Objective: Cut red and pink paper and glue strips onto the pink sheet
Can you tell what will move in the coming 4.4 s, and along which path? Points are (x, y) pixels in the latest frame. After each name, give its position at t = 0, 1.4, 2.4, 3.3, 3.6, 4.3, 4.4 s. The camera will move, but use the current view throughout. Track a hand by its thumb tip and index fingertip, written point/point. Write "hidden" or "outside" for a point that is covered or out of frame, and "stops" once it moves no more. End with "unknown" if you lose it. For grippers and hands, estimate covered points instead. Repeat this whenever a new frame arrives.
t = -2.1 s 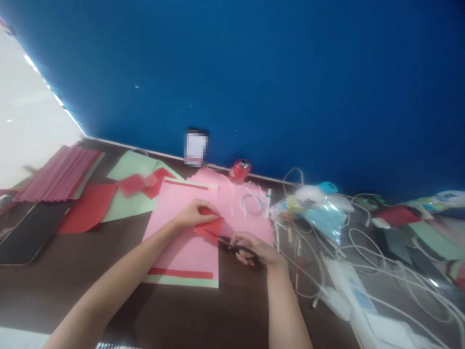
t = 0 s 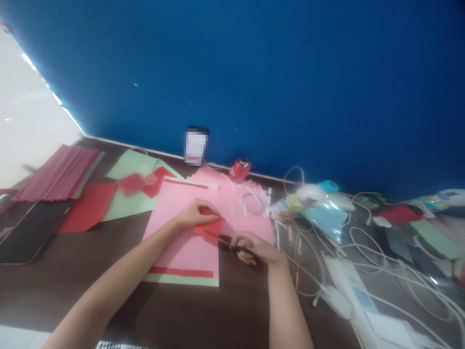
black-handled scissors: (232, 244) (234, 247) (253, 211) (247, 216) stops
red paper piece: (210, 227) (210, 227) (215, 204) (220, 215) (220, 215) (152, 180) (146, 179)
short red paper strip: hidden hidden hidden (225, 230) (230, 218) (211, 220) (208, 224)
left hand: (217, 217)/(218, 215) (217, 218)/(218, 216) (208, 202)/(213, 202) (215, 209)/(216, 208) (215, 209)/(216, 208) (148, 177)/(152, 171) (137, 177)/(140, 171)
right hand: (236, 247)/(235, 246) (237, 248)/(235, 247) (252, 217)/(248, 209) (231, 217)/(233, 215) (234, 216)/(238, 215) (213, 227)/(205, 225) (210, 228)/(203, 225)

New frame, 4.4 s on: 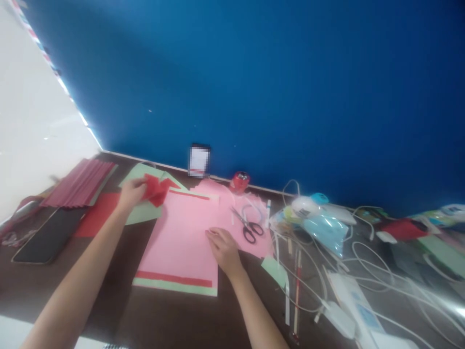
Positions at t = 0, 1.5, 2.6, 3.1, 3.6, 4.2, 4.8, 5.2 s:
red paper piece: (154, 189) (143, 191) stops
roll of white double-sided tape: (251, 214) (251, 214) (242, 208) (206, 217) (205, 220) (203, 220) (204, 221) (202, 212)
left hand: (146, 187)/(149, 182) (198, 241)/(207, 235) unknown
right hand: (211, 237)/(204, 234) (254, 222)/(253, 224) (253, 215)/(252, 211) (220, 220)/(217, 214) (219, 223)/(215, 220) (218, 224)/(214, 221) (220, 224)/(215, 222) (221, 228)/(226, 227)

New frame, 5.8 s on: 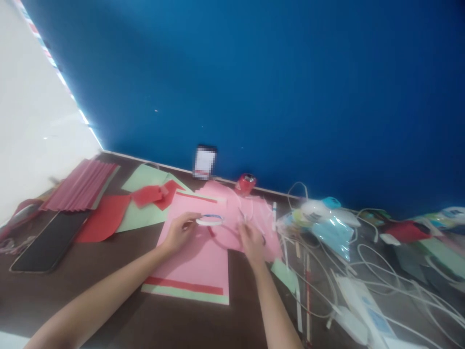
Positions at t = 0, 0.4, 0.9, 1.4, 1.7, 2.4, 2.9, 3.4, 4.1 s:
short red paper strip: (211, 232) (211, 232) (211, 232) (211, 232) (211, 232) (210, 240) (202, 225) (204, 224) (207, 229)
roll of white double-sided tape: (210, 220) (215, 220) (207, 231) (205, 223) (225, 217) (229, 226) (228, 229) (218, 230) (218, 227)
left hand: (195, 221)/(201, 217) (198, 231)/(203, 219) (203, 239)/(208, 234) (198, 239)/(209, 228) (205, 242)/(213, 223) (209, 238)/(210, 243) (202, 225)/(202, 222) (201, 224)/(201, 216) (202, 231)/(206, 224)
right hand: (242, 222)/(240, 223) (225, 227)/(226, 224) (216, 242)/(209, 232) (217, 235)/(223, 229) (229, 229)/(226, 228) (237, 230)/(235, 223) (230, 232)/(226, 221) (216, 235)/(209, 232) (210, 231)/(208, 233)

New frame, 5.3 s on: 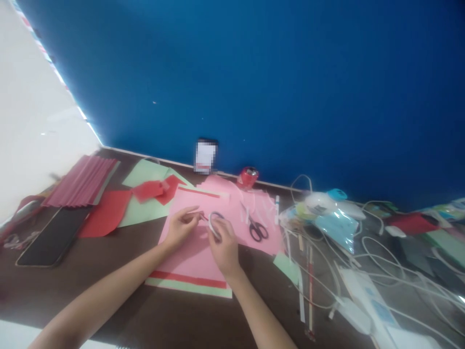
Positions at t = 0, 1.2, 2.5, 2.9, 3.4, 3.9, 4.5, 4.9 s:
short red paper strip: (203, 218) (208, 223) (204, 216) (207, 221) (212, 227) stops
roll of white double-sided tape: (217, 225) (223, 224) (225, 227) (246, 214) (263, 223) stops
left hand: (200, 216)/(199, 209) (207, 225)/(205, 220) (203, 217)/(199, 210) (205, 220)/(200, 215) (211, 227)/(209, 229) (209, 228)/(209, 234) (208, 230)/(213, 232) (209, 231)/(214, 233)
right hand: (211, 229)/(208, 219) (215, 229)/(209, 224) (236, 222)/(231, 212) (240, 218)/(240, 225) (217, 224)/(216, 228) (219, 224)/(220, 219) (215, 228)/(210, 227) (214, 229)/(211, 228)

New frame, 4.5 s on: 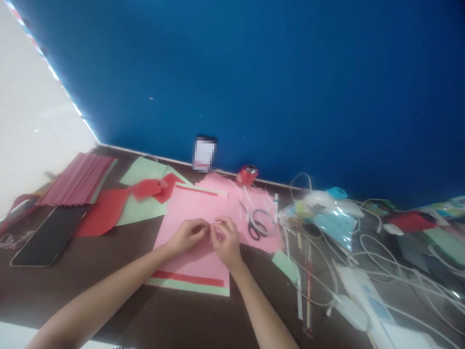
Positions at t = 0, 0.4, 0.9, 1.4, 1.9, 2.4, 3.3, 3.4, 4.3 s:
short red paper strip: (211, 226) (211, 224) (211, 225) (212, 222) (214, 234) (218, 229) (220, 197) stops
left hand: (207, 229)/(211, 231) (208, 230)/(212, 232) (208, 230)/(213, 233) (206, 228)/(209, 233) (208, 237)/(215, 237) (205, 235)/(211, 234) (212, 212)/(214, 210) (212, 210)/(216, 206) (215, 211)/(218, 202)
right hand: (214, 227)/(209, 226) (213, 227)/(210, 227) (214, 225)/(211, 228) (238, 216)/(235, 217) (228, 218)/(226, 226) (223, 223)/(226, 226) (229, 194)/(230, 193) stops

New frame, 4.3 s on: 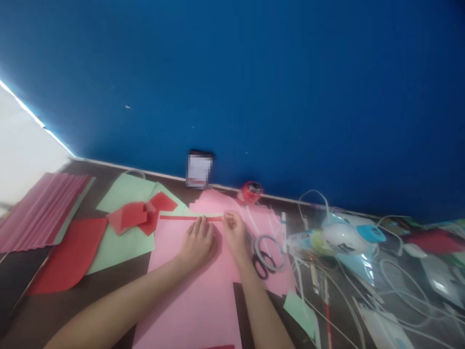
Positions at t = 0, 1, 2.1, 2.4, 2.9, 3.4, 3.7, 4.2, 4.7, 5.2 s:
left hand: (212, 239)/(216, 227) (210, 238)/(215, 219) (212, 240)/(216, 221) (212, 242)/(220, 223) (213, 240)/(218, 222) (211, 237)/(214, 218) stops

